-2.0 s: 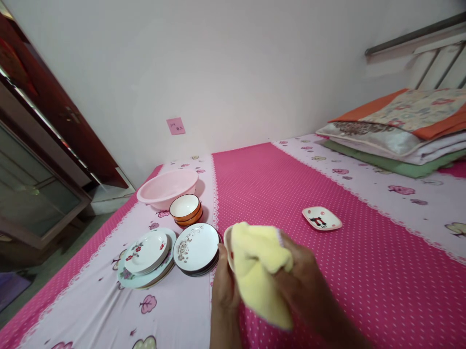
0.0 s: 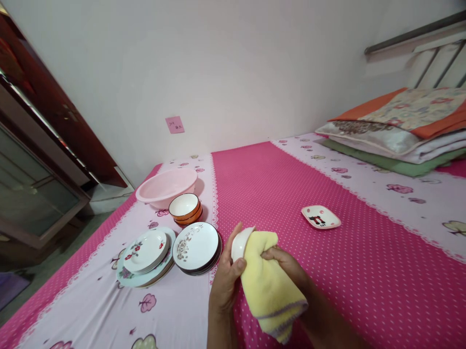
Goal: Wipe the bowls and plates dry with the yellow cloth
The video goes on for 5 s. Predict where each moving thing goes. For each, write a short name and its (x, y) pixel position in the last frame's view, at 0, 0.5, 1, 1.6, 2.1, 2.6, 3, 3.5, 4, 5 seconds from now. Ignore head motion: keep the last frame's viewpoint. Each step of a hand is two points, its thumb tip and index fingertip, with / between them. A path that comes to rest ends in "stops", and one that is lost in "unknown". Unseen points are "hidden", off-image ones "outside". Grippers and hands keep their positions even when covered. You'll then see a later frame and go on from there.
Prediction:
yellow cloth: (269, 284) (291, 240) (259, 242) (253, 257) (268, 282) (279, 248) (271, 266) (275, 264) (265, 238) (270, 254)
small square white dish with red-scarf bear picture: (242, 245) (240, 250) (241, 261) (242, 254) (240, 246) (244, 245) (248, 244) (249, 250) (243, 240) (243, 237)
left hand: (243, 258)/(239, 224) (218, 238)/(240, 231) (234, 240)/(249, 237) (241, 241)/(245, 231) (238, 244)/(240, 228) (253, 248)/(239, 225) (261, 251)/(239, 226) (239, 244)/(241, 233) (241, 245)/(242, 232) (231, 241)/(232, 226)
right hand: (262, 255)/(247, 254) (294, 223)/(286, 215) (251, 253)/(239, 247) (256, 254)/(247, 253) (255, 263)/(251, 261) (279, 230)/(276, 233) (255, 241)/(254, 236) (264, 234)/(258, 232) (273, 243)/(264, 227) (266, 238)/(264, 229)

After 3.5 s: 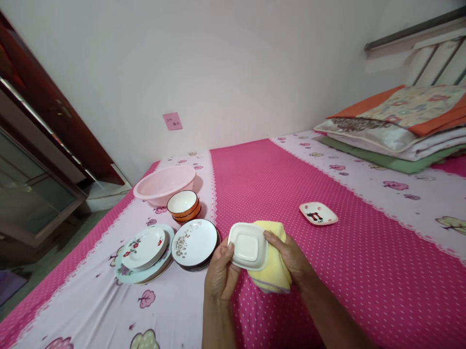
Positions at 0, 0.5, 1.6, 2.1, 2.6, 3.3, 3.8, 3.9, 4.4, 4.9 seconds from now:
yellow cloth: (273, 260) (263, 234) (268, 250) (245, 248) (247, 259) (280, 241) (264, 240) (260, 248) (263, 245) (266, 246)
small square white dish with red-scarf bear picture: (248, 246) (242, 236) (241, 233) (227, 234) (241, 227) (255, 242) (243, 239) (241, 239) (243, 237) (248, 239)
left hand: (237, 240)/(240, 230) (240, 241)/(241, 228) (230, 237)/(231, 222) (216, 238)/(220, 224) (235, 237)/(236, 232) (240, 239)/(242, 231) (230, 236)/(233, 227) (232, 235)/(237, 229) (233, 237)/(236, 228) (238, 237)/(242, 230)
right hand: (263, 231)/(256, 228) (272, 239)/(263, 224) (265, 234)/(263, 225) (255, 256)/(240, 238) (249, 257)/(235, 245) (281, 233)/(276, 222) (273, 244)/(256, 231) (264, 249)/(249, 241) (271, 245)/(257, 240) (277, 245)/(258, 233)

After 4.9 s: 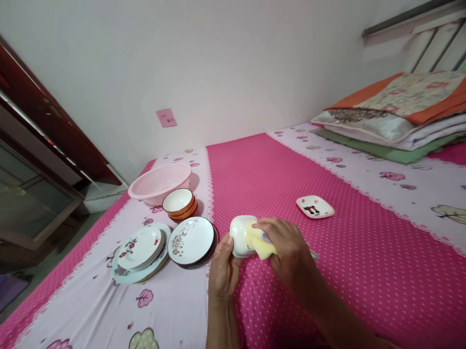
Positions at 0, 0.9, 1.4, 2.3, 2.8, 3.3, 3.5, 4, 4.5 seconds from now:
yellow cloth: (261, 242) (273, 249) (267, 261) (253, 241) (261, 242) (264, 276) (278, 250) (272, 259) (278, 280)
small square white dish with red-scarf bear picture: (243, 236) (239, 235) (246, 236) (238, 249) (245, 246) (238, 236) (240, 240) (248, 243) (251, 245)
left hand: (232, 235)/(237, 227) (221, 237)/(222, 224) unknown
right hand: (272, 242)/(253, 230) (265, 225)/(263, 221) (251, 238)/(252, 230) (254, 246)/(237, 235) (258, 241)/(249, 242) (256, 251)/(252, 243) (274, 229)/(272, 222) (263, 238)/(261, 236) (266, 258)/(258, 249)

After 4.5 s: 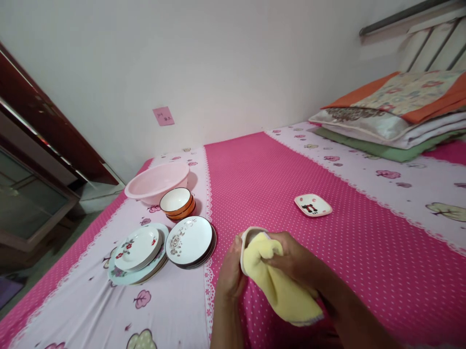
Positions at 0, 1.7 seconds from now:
yellow cloth: (277, 279) (257, 259)
small square white dish with red-scarf bear picture: (250, 244) (224, 241)
left hand: (240, 233)/(257, 229) (201, 235)/(221, 220)
right hand: (265, 257)/(257, 248) (255, 234)/(251, 236)

